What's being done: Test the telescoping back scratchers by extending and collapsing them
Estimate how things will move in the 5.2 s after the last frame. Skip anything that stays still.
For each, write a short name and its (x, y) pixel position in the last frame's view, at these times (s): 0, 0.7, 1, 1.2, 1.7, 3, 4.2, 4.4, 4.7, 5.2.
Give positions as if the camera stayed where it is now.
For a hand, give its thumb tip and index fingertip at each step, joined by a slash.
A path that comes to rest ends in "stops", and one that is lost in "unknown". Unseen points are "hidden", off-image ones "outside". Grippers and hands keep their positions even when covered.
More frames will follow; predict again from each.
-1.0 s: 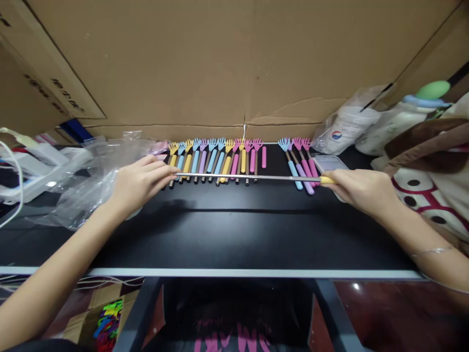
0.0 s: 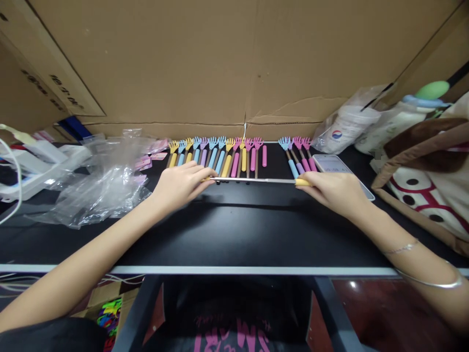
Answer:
yellow telescoping back scratcher: (262, 181) (262, 178) (260, 182) (261, 188) (263, 188) (259, 194) (275, 166) (273, 167) (272, 169) (272, 172)
left hand: (213, 180)/(210, 177) (210, 180)/(202, 177) (219, 185)/(212, 183) (231, 190)/(225, 188) (236, 191)/(230, 188) (232, 196)/(226, 192) (180, 171)/(178, 168) (172, 172)/(172, 169) (175, 173)/(174, 168) (172, 174)/(172, 169)
right hand: (298, 186)/(303, 185) (308, 183)/(306, 180) (297, 189)/(297, 186) (284, 193)/(285, 190) (279, 193)/(282, 189) (269, 197)/(274, 197) (357, 169)/(356, 165) (360, 169)/(359, 166) (356, 173)/(356, 170) (360, 177)/(359, 176)

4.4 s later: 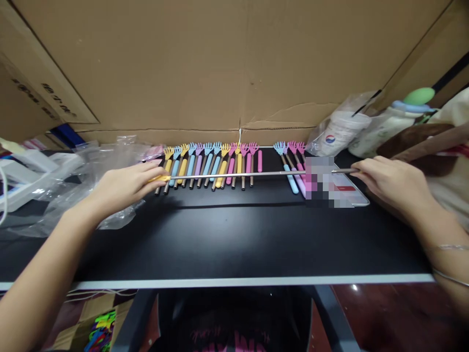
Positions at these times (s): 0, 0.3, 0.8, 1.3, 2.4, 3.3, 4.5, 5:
yellow telescoping back scratcher: (267, 173) (267, 175) (266, 177) (266, 179) (263, 182) (258, 205) (250, 202) (251, 203)
left hand: (165, 180)/(165, 176) (168, 180)/(167, 176) (164, 182)/(165, 177) (164, 183)/(164, 181) (171, 189)/(170, 183) (233, 208)/(230, 206) (221, 205)/(220, 201) (221, 205)/(221, 201)
right hand: (353, 173)/(352, 170) (350, 177)/(350, 174) (353, 181)/(352, 179) (352, 182)/(351, 180) (341, 182)/(339, 183) (265, 209)/(271, 210) (282, 199)/(280, 197) (319, 157)/(313, 159)

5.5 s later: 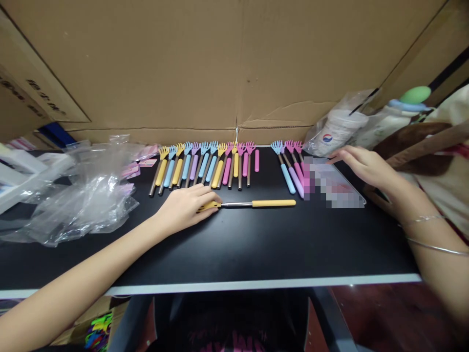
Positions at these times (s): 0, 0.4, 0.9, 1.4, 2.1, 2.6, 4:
right hand: (338, 154)/(331, 160) (349, 163)/(343, 176) (359, 174)/(352, 188) (357, 183)/(350, 197) (339, 176)/(333, 180) (331, 167)/(326, 173) (247, 202)/(255, 201)

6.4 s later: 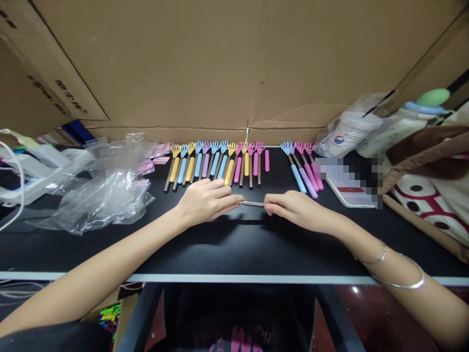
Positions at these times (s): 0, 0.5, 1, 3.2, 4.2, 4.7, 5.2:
yellow telescoping back scratcher: (262, 204) (262, 207) (267, 203) (267, 166) (271, 171) (273, 169) (272, 166)
left hand: (240, 203)/(241, 197) (240, 206)/(238, 201) (240, 208)/(242, 206) (164, 171)/(157, 175) (177, 171)/(171, 170) (175, 168)/(170, 171) (173, 162)/(167, 161)
right hand: (263, 207)/(270, 216) (262, 210)/(269, 219) (263, 206)/(270, 207) (350, 168)/(348, 166) (357, 176)/(363, 173) (356, 176)/(361, 175) (363, 176)/(373, 178)

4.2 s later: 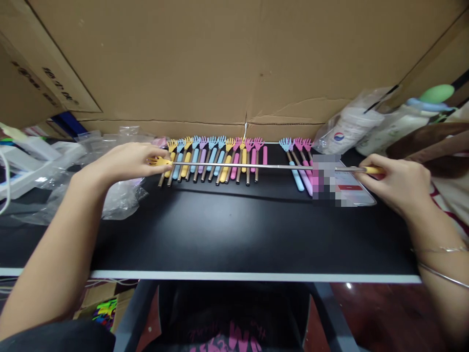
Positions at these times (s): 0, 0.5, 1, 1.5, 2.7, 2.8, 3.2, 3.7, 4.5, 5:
yellow telescoping back scratcher: (269, 167) (271, 165) (270, 162) (267, 166) (275, 172) (272, 172) (258, 171) (274, 185) (272, 196) (267, 200)
left hand: (172, 166)/(166, 165) (170, 163)/(164, 166) (168, 157)/(161, 156) (165, 158)/(160, 156) (191, 165)/(189, 168) (188, 160)/(182, 169) (180, 156)/(174, 164) (219, 182)/(213, 187) (242, 198)/(237, 196) (238, 198)/(234, 191)
right hand: (356, 173)/(362, 171) (355, 174)/(360, 173) (362, 173)/(372, 176) (358, 177)/(366, 179) (347, 178)/(357, 179) (342, 178)/(352, 180) (327, 182)/(329, 182) (320, 185)/(322, 185) (288, 199)/(292, 198) (270, 204)/(277, 203)

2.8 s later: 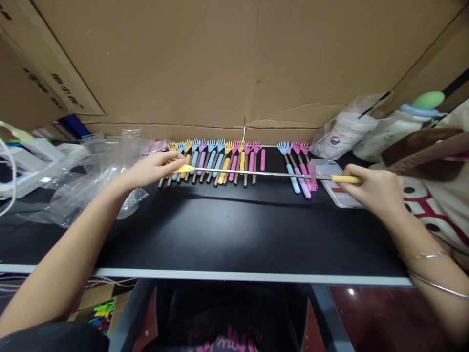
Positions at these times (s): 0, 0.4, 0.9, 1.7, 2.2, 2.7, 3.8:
yellow telescoping back scratcher: (268, 174) (255, 173) (270, 186) (268, 197) (263, 202) (264, 201) (272, 171)
left hand: (187, 162)/(181, 170) (179, 157)/(173, 166) (216, 183)/(212, 188) (239, 199)/(234, 197) (235, 199)/(232, 192) (240, 202)/(228, 201) (184, 163)/(172, 167)
right hand: (337, 181)/(347, 183) (323, 184)/(325, 184) (315, 187)/(318, 187) (283, 200)/(288, 200) (266, 205)/(274, 204) (264, 204)/(275, 204) (345, 175)/(349, 176)

